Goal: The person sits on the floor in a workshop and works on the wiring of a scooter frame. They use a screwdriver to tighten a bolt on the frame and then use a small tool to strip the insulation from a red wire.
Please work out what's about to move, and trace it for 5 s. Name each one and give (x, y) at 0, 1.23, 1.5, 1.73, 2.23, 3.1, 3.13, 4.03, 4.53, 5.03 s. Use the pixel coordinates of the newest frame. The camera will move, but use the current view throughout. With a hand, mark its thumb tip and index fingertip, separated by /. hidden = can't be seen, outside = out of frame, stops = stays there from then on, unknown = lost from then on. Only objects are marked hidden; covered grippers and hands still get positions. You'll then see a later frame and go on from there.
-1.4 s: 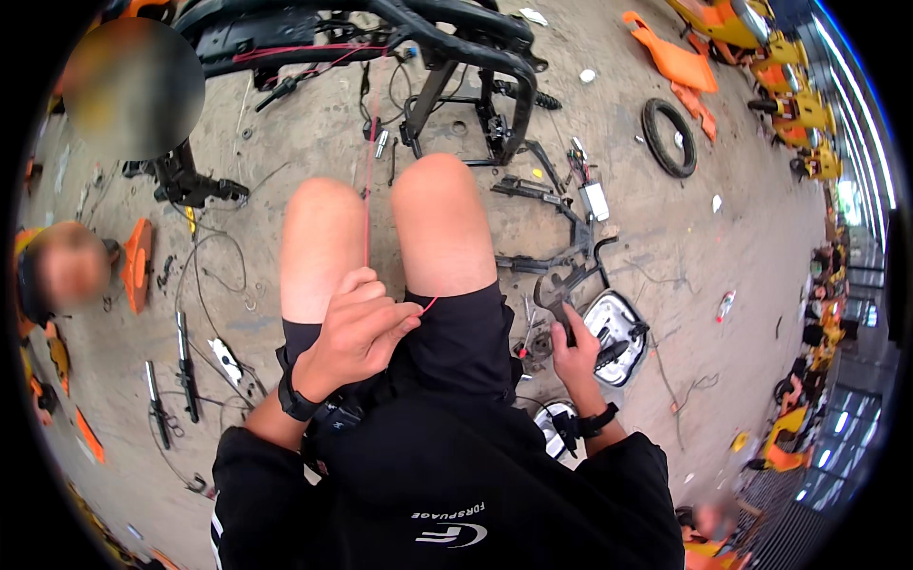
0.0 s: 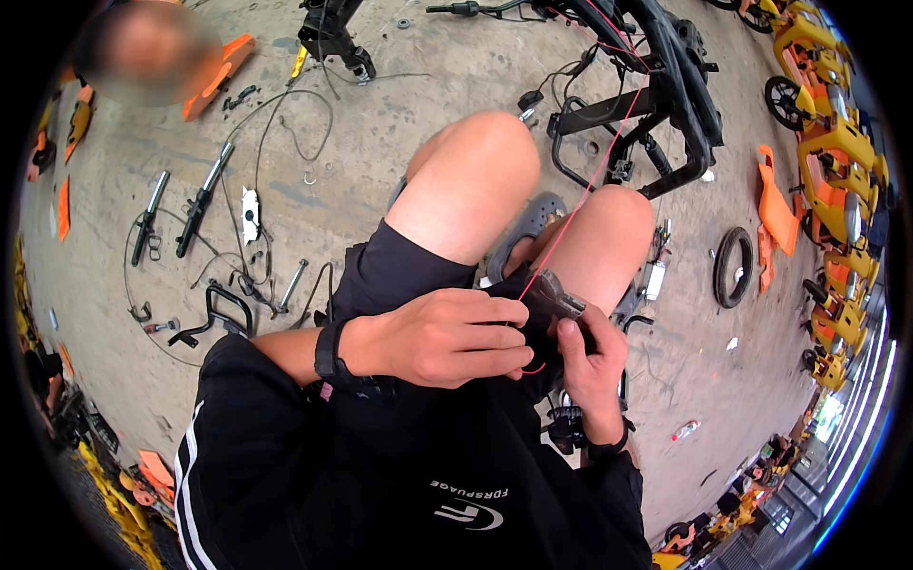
thin red wire: (586, 192) (591, 175) (590, 172) (588, 172) (592, 182) (587, 191) (587, 191) (590, 185) (589, 188) (590, 173)
adjustable metal wrench: (556, 304) (548, 327) (570, 293) (567, 297) (556, 295) (552, 301) (552, 300) (550, 306) (538, 310) (529, 289)
left hand: (512, 369)/(528, 351) (507, 361)/(524, 348) (502, 359)/(516, 349) (497, 357)/(511, 345) (509, 368)/(519, 356) (512, 366)/(524, 352) (512, 366)/(524, 352) (509, 364)/(522, 354) (509, 365)/(522, 353) (494, 368)/(508, 357)
right hand: (562, 320)/(560, 301) (552, 336)/(569, 302) (565, 319)/(561, 298) (565, 311)/(566, 288) (557, 312)/(558, 292) (546, 313)/(557, 289) (545, 313)/(556, 289) (542, 317)/(560, 298) (533, 323)/(553, 302) (532, 316)/(535, 295)

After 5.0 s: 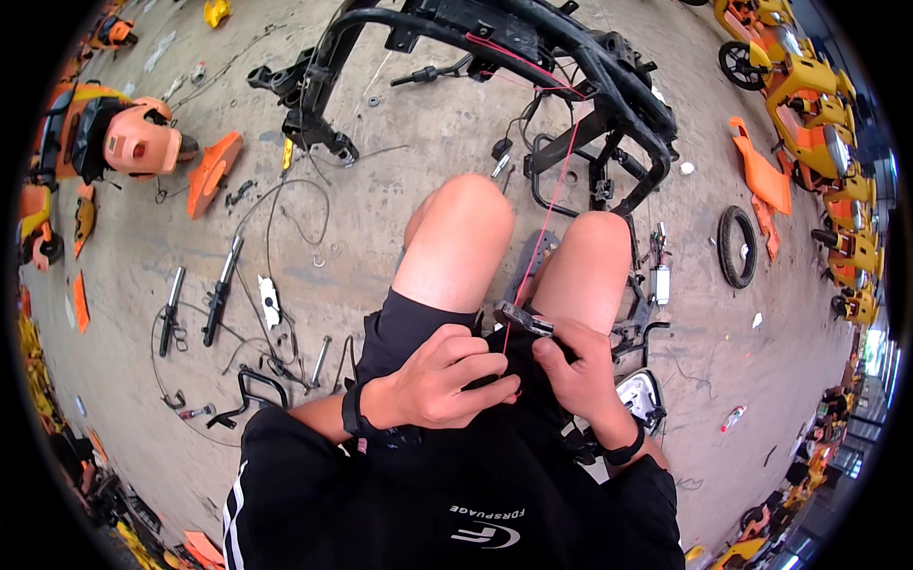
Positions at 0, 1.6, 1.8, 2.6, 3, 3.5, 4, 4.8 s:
thin red wire: (551, 208) (549, 208) (549, 210) (553, 217) (547, 205) (551, 207) (556, 188) (541, 199)
adjustable metal wrench: (525, 321) (525, 316) (526, 317) (534, 324) (516, 331) (528, 325) (540, 323) (522, 371)
right hand: (532, 343)/(531, 324) (524, 333)/(540, 292) (525, 334)/(538, 293) (535, 337)/(548, 300) (524, 346)/(535, 314) (534, 339)/(539, 324) (527, 331)/(537, 325) (512, 388)/(522, 372)

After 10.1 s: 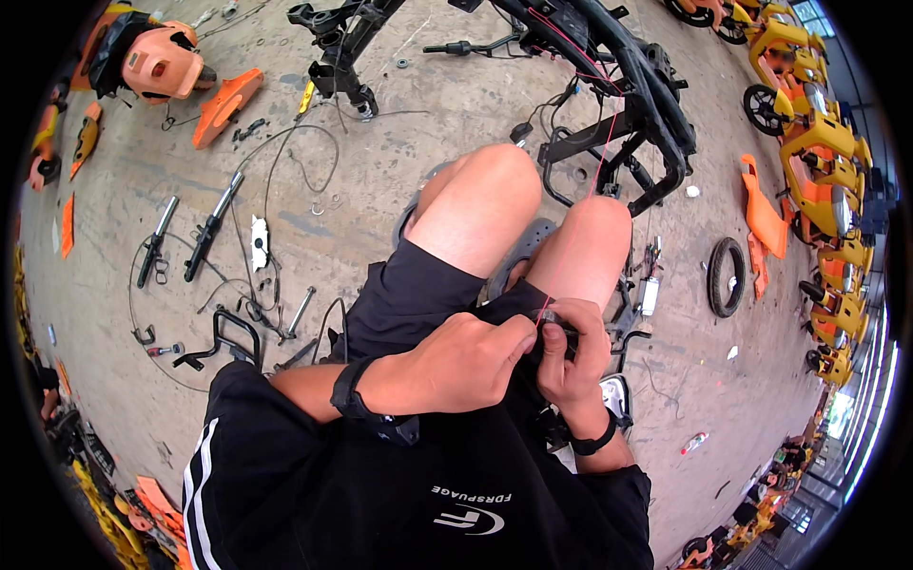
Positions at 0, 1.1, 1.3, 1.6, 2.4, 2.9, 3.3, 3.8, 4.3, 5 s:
thin red wire: (593, 192) (596, 192) (595, 194) (595, 196) (569, 206) (567, 207) stops
adjustable metal wrench: (553, 322) (550, 319) (551, 321) (549, 320) (546, 319) (545, 325) (542, 325) (538, 328) (533, 324) (541, 319)
left hand: (520, 343)/(522, 343) (532, 342)/(529, 343) (529, 346)/(525, 343) (524, 345)/(517, 343) (510, 327)/(513, 322) (508, 327)/(508, 321) (514, 331)/(513, 318) (512, 332)/(506, 322) (510, 330)/(500, 326) (497, 330)/(501, 325)
right hand: (543, 320)/(556, 307) (546, 325)/(561, 306) (547, 326)/(564, 307) (546, 322)/(560, 308) (562, 323)/(542, 288) (554, 340)/(575, 259) (554, 343)/(574, 261) (546, 347)/(567, 267) (543, 337)/(571, 266) (541, 334)/(574, 275)

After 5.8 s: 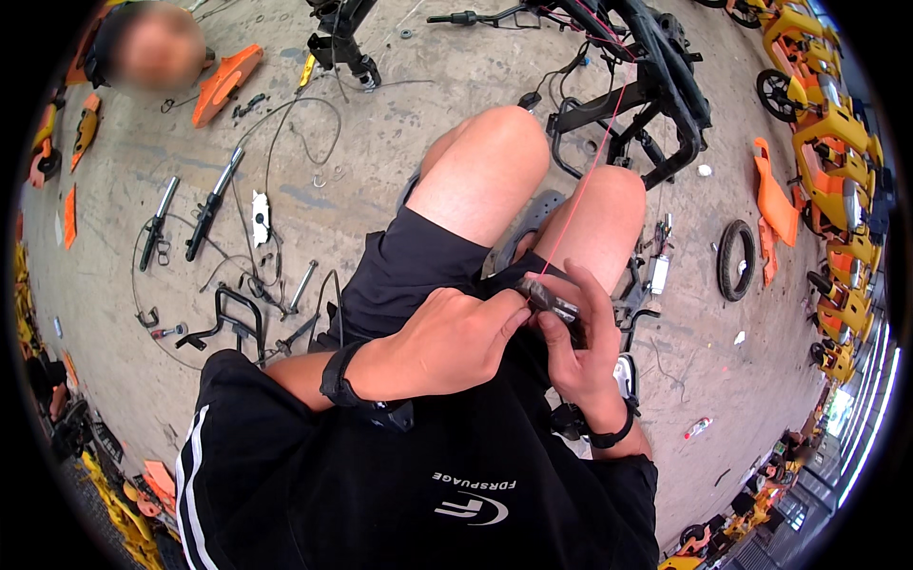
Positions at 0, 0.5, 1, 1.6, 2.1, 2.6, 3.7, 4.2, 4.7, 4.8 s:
thin red wire: (585, 182) (587, 179) (588, 180) (587, 180) (583, 179) (592, 184) (596, 177) (606, 157) (605, 164) (610, 166)
adjustable metal wrench: (551, 302) (548, 293) (549, 293) (551, 293) (535, 287) (555, 293) (558, 298) (554, 292) (567, 300) (574, 305)
left hand: (516, 317)/(513, 314) (511, 323)/(515, 320) (512, 324)/(514, 329) (517, 328)/(522, 330) (514, 325)/(518, 329) (531, 336)/(534, 345) (517, 341)/(527, 340) (489, 279)/(509, 271) (561, 244)/(562, 249) (567, 246)/(570, 261)
right hand: (541, 312)/(567, 260) (547, 306)/(561, 256) (554, 310)/(603, 240) (558, 310)/(616, 250) (544, 302)/(545, 263) (558, 298)/(575, 259) (570, 296)/(560, 292) (564, 278)/(561, 289) (584, 282)/(562, 297) (590, 283)/(560, 296)

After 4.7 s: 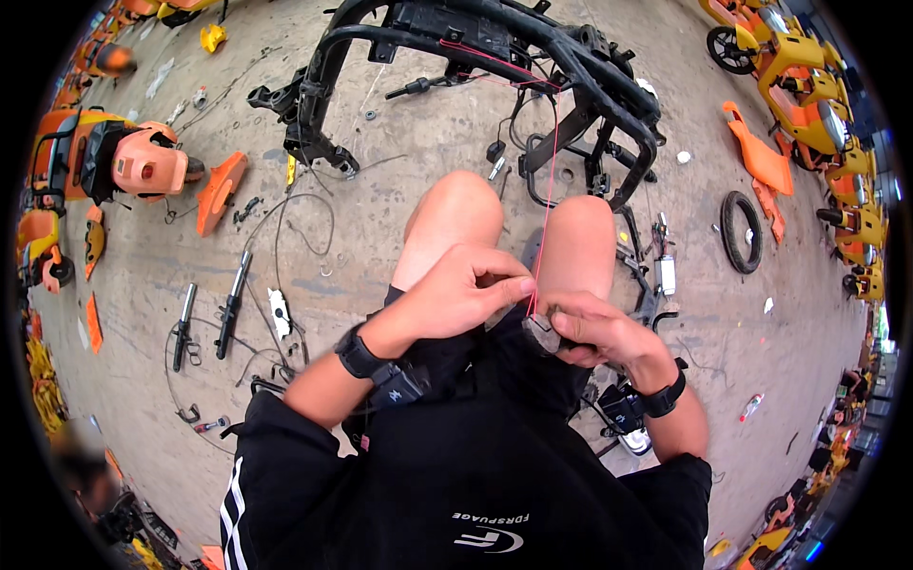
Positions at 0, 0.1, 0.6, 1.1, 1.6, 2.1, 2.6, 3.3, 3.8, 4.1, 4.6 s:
thin red wire: (549, 204) (555, 203) (560, 202) (556, 202) (552, 216) (544, 238) (549, 227) (546, 204) stops
adjustable metal wrench: (545, 335) (554, 338) (557, 363) (558, 356) (538, 351) (544, 346) (542, 348) (539, 352) (543, 351) (540, 352) (542, 340)
left hand: (528, 287)/(532, 291) (534, 287)/(543, 299) (552, 282)/(563, 285) (546, 284)/(553, 284) (542, 290)/(552, 289) (534, 290)/(545, 285) (539, 291)/(548, 288) (535, 296)/(540, 289) (531, 298)/(542, 290) (534, 300)/(541, 300) (538, 304)/(540, 298)
right hand: (555, 315)/(542, 334) (562, 315)/(541, 333) (554, 376)/(530, 375) (570, 346)/(554, 356) (551, 340)/(536, 336) (536, 349)/(535, 332) (536, 343)/(531, 328) (540, 342)/(529, 338) (547, 333)/(528, 337) (542, 333)/(526, 339) (539, 335)/(535, 327)

